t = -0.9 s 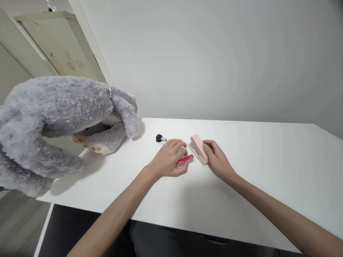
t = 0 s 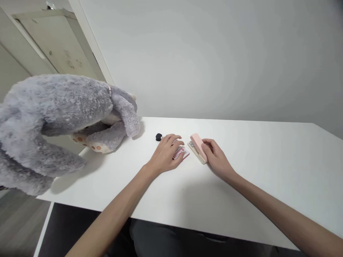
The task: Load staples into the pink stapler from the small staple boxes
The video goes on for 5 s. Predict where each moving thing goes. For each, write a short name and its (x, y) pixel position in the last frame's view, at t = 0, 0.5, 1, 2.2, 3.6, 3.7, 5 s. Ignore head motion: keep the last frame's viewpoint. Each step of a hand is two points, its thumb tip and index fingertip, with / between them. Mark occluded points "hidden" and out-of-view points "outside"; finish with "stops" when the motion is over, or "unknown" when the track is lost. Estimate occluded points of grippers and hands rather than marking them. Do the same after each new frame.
pink stapler: (198, 148) (198, 148) (197, 148) (191, 159) (195, 153) (195, 152) (173, 139)
red and white staple box: (181, 153) (176, 153) (174, 152) hidden (170, 153) stops
red and white staple box: (165, 141) (160, 140) (158, 142) (162, 144) stops
left hand: (184, 153)/(186, 147) (179, 155)/(183, 151) (181, 151)/(183, 145) (189, 161)/(189, 157) (161, 139)/(157, 139) (161, 139)/(157, 138) (178, 148)/(180, 142)
right hand: (202, 143)/(200, 143) (202, 144)/(200, 142) (195, 151)/(197, 146) (194, 157)/(188, 153) (195, 154)/(192, 146) (195, 153)/(192, 144) (181, 147)/(180, 153)

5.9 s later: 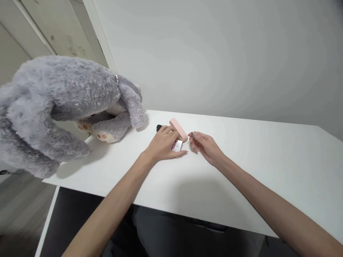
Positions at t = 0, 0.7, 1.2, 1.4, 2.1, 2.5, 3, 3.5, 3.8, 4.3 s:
red and white staple box: (177, 146) (172, 139) (181, 138) (184, 136) (183, 133) (176, 128) (180, 138) (180, 136) (180, 137) (181, 141)
left hand: (187, 152)/(181, 142) (173, 122)/(166, 133) (182, 128)/(179, 132) (183, 131)/(182, 128) (177, 124)/(174, 129) (170, 119)/(172, 127) (183, 128)/(179, 133) (179, 125)/(176, 132) (178, 124)/(177, 133) (184, 130)/(183, 136)
right hand: (193, 132)/(188, 137) (190, 136)/(186, 141) (186, 143)/(182, 147) (192, 138)/(186, 143) (195, 131)/(190, 134) (194, 132)/(190, 136) (186, 141)/(185, 139) (188, 138)/(189, 133) (190, 135)/(188, 133) (187, 139)/(185, 140)

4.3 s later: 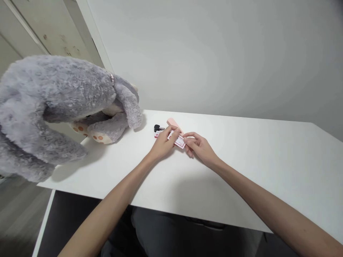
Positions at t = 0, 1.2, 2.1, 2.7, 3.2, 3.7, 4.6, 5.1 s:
red and white staple box: (178, 141) (169, 148) stops
left hand: (181, 130)/(180, 136) (149, 122)/(153, 125) (151, 149)/(140, 153) (155, 162)/(147, 167) (157, 168)/(150, 175) (155, 165)/(146, 172) stops
right hand: (184, 139)/(183, 140) (179, 155)/(175, 155) (194, 158)/(194, 161) (194, 159)/(194, 163) (194, 159)/(192, 164) stops

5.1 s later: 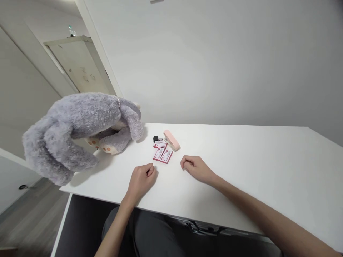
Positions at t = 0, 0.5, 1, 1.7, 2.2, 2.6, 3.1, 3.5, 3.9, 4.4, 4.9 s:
pink stapler: (171, 140) (171, 140) (171, 141) (193, 148) (197, 152) (200, 157) (198, 159) (198, 159) (198, 163) (198, 161) (198, 158)
left hand: (153, 170)/(145, 176) (153, 171)/(145, 176) (153, 172)/(145, 177) (153, 172)/(146, 177) (152, 173)/(146, 177) (153, 172)/(146, 177) (185, 162)/(185, 158) (190, 160)/(190, 161) (193, 164)/(191, 166) (194, 163)/(190, 166) (194, 162)/(193, 163)
right hand: (185, 166)/(183, 170) (183, 159)/(181, 159) (174, 149)/(178, 142) (196, 150)/(194, 150) (205, 152)/(196, 149) (207, 156)/(197, 150) (206, 160)/(198, 153) (200, 163)/(197, 156) (196, 166)/(193, 160) (196, 163)/(194, 159) (197, 160)/(195, 155)

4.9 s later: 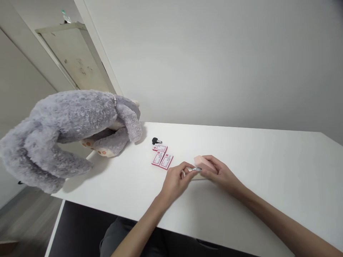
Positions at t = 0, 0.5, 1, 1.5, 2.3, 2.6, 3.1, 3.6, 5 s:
pink stapler: (203, 168) (205, 166) (210, 162) (203, 158) stops
red and white staple box: (166, 161) (166, 161) (166, 161) (168, 163) (178, 174) (184, 180) (185, 184) (189, 176) (192, 179)
left hand: (198, 171)/(196, 171) (197, 173)/(196, 169) (190, 174)/(194, 169) (169, 171)/(169, 160) (176, 183)/(169, 169) (182, 189)/(178, 175) (185, 192)/(180, 177) (181, 185)/(180, 175) (184, 190)/(185, 185)
right hand: (201, 170)/(198, 162) (206, 166)/(203, 160) (218, 160)/(217, 155) (214, 161)/(215, 155) (206, 173)/(202, 168) (200, 183)/(193, 175) (197, 188)/(190, 185) (205, 177)/(199, 178) (204, 176)/(199, 177)

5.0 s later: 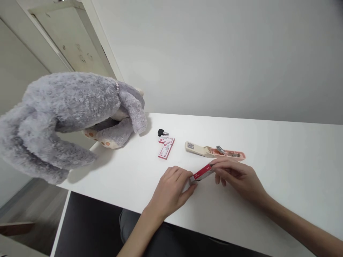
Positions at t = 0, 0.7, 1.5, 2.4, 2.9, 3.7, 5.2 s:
red and white staple box: (203, 173) (201, 176) (206, 167) (202, 177) (172, 160) (170, 159) (165, 160)
small strip of metal staples: hidden hidden (206, 184) (206, 184) (206, 184) (208, 177) (225, 146)
left hand: (194, 184)/(195, 179) (191, 181)/(194, 179) (197, 184)/(193, 182) (201, 191)/(195, 185) (165, 162)/(165, 162) (177, 168)/(177, 159) (201, 150)/(197, 151)
right hand: (217, 170)/(212, 171) (216, 176)/(212, 178) (219, 163)/(215, 161) (212, 174)/(207, 170) (211, 178)/(207, 177) (211, 175)/(207, 175) (227, 148)/(224, 147)

